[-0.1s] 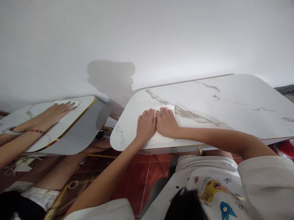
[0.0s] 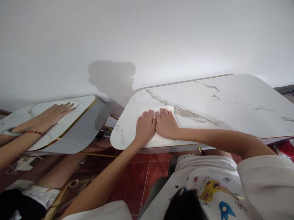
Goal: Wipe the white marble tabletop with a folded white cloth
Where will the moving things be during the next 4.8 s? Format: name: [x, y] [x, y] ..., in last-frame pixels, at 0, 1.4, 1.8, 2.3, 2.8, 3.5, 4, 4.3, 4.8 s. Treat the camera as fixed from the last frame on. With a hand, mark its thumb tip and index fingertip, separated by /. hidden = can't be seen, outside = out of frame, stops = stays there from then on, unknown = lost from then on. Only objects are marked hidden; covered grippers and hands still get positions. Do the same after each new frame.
folded white cloth: [159, 126] [171, 93] [171, 91] [172, 94] [172, 105] [180, 127] [178, 99] [177, 92] [183, 89]
left hand: [154, 117]/[154, 111] [168, 85]/[169, 83] [168, 82]/[169, 83] [169, 86]/[170, 84] [170, 98]/[171, 95] [176, 118]/[176, 111] [175, 91]/[177, 88] [174, 83]/[176, 82] [180, 79]/[181, 81]
right hand: [156, 120]/[157, 111] [170, 85]/[170, 86] [170, 82]/[171, 84] [172, 87]/[172, 86] [172, 100]/[172, 96] [180, 121]/[177, 112] [178, 92]/[176, 91] [176, 84]/[174, 84] [183, 80]/[181, 81]

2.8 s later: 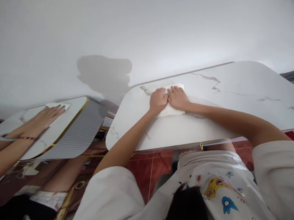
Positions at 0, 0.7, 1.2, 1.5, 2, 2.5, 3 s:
folded white cloth: [169, 101] [179, 125] [175, 94] [173, 87] [180, 82] [182, 88] [180, 113]
left hand: [165, 94]/[167, 91] [174, 116]/[174, 107] [171, 85]/[173, 82] [170, 77]/[171, 75] [176, 71]/[177, 74] [178, 78]/[178, 76] [176, 104]/[176, 97]
right hand: [168, 96]/[168, 92] [178, 119]/[175, 109] [174, 86]/[172, 86] [172, 78]/[170, 78] [179, 72]/[177, 74] [181, 79]/[178, 77] [179, 105]/[176, 98]

